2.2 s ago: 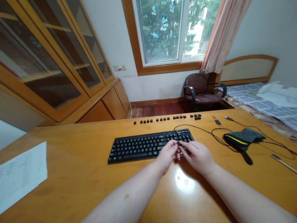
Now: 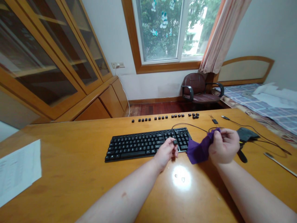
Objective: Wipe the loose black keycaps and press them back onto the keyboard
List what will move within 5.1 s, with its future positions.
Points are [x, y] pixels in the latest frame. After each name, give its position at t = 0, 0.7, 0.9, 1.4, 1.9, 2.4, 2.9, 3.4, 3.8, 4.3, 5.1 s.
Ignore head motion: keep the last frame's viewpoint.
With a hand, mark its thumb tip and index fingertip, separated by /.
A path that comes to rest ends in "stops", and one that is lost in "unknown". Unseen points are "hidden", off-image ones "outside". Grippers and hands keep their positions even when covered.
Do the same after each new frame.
purple cloth: [201, 149] [177, 150] [178, 150] [178, 147] [180, 146] [182, 151] [183, 152] [180, 147] [180, 147] [181, 153] [183, 155]
right hand: [213, 132]/[215, 133] [180, 149]/[173, 144] [180, 148]/[175, 144] [180, 147]/[174, 142] [181, 144]/[175, 140] [181, 145]/[179, 143] [180, 144]/[178, 142] [178, 146]/[177, 145] [178, 146]/[177, 147] [178, 147]/[174, 142] [181, 146]/[177, 143]

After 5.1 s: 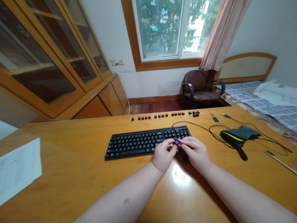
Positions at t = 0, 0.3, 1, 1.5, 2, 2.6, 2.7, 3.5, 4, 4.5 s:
black keycap: [177, 142] [176, 142] [176, 142] [176, 142] [176, 142] [175, 144] [175, 143] [179, 143] [178, 143] [188, 130]
purple cloth: [183, 154] [183, 154] [184, 155] [184, 155] [184, 154] [183, 153] [184, 154] [188, 157] [188, 157] [190, 151]
right hand: [181, 144]/[177, 142] [179, 146]/[176, 142] [179, 146]/[178, 146] [179, 145]/[179, 144] [180, 145]/[180, 145] [179, 146]/[176, 142] [179, 145]/[176, 140] [183, 143]/[177, 136] [181, 146]/[177, 140] [188, 132]/[187, 130]

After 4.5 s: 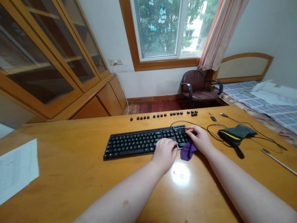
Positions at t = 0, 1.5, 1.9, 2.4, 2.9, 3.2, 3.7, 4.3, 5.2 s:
black keycap: [186, 129] [179, 130] stops
black keycap: [193, 115] [193, 115] [193, 115] [193, 115] [193, 115] [192, 115] [192, 117] [173, 144] [174, 144]
left hand: [177, 149]/[179, 146] [176, 149]/[178, 146] [176, 149]/[178, 146] [176, 149]/[178, 146] [176, 149]/[178, 147] [176, 149]/[178, 147] [176, 149]/[178, 146] [171, 140]/[174, 144] [174, 144]/[173, 146]
right hand: [187, 132]/[185, 129] [180, 130]/[178, 129] [179, 129]/[178, 130] [189, 121]/[189, 122] [192, 117]/[194, 111] [192, 118]/[193, 114] [191, 118]/[193, 116] [174, 148]/[173, 141] [177, 148]/[176, 143]

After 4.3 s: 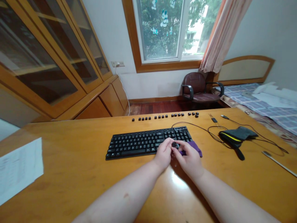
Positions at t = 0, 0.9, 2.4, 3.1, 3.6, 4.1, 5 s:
purple cloth: [195, 147] [195, 147] [181, 146] [181, 146] [181, 145] [182, 145] [180, 149]
left hand: [172, 141]/[175, 145] [176, 145]/[174, 147] [179, 145]/[180, 145] [179, 145]/[180, 145] [178, 143]/[181, 143] [180, 144]/[180, 143] [176, 145]/[177, 143]
right hand: [175, 149]/[174, 142] [178, 149]/[177, 144] [178, 149]/[175, 142] [178, 149]/[175, 143] [180, 146]/[176, 139] [179, 146]/[176, 139] [178, 144]/[174, 141]

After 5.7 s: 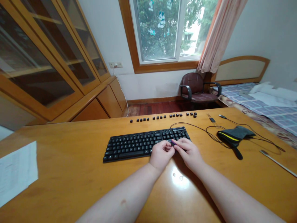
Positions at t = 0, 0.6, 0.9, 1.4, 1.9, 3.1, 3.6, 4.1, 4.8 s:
black keycap: [171, 144] [171, 145] [171, 142] [174, 145] [175, 144] [174, 146] [191, 126] [181, 131] [181, 131]
purple cloth: [174, 144] [174, 147] [184, 155] [183, 149] [183, 148] [183, 149] [198, 148] hidden hidden
left hand: [172, 148]/[172, 150] [172, 149]/[172, 149] [171, 145]/[173, 145] [173, 146]/[178, 147] [173, 147]/[177, 144] [172, 146]/[177, 147] stops
right hand: [176, 146]/[170, 140] [176, 149]/[171, 148] [183, 143]/[182, 151] [177, 147]/[173, 142] [177, 147]/[175, 143] [177, 149]/[174, 143] [190, 129]/[189, 125] [183, 131]/[181, 129] [182, 131]/[181, 130]

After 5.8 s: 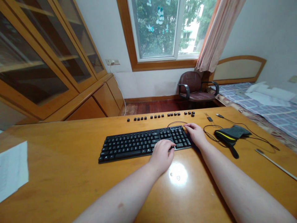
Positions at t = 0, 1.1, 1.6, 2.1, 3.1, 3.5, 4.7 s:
wire keycap puller with black handle: [209, 118] [209, 118] [209, 118] [211, 117] [182, 125] [181, 129] [192, 125]
left hand: [173, 149]/[176, 147] [174, 152]/[174, 149] [171, 152]/[171, 150] [173, 151]/[173, 149] [178, 136]/[177, 132] [178, 135]/[178, 133] [182, 131]/[182, 129]
right hand: [185, 126]/[184, 127] [184, 129]/[185, 132] [205, 122]/[206, 122] [210, 119]/[213, 119] [180, 128]/[180, 130] [179, 132]/[177, 132] [186, 128]/[184, 127]

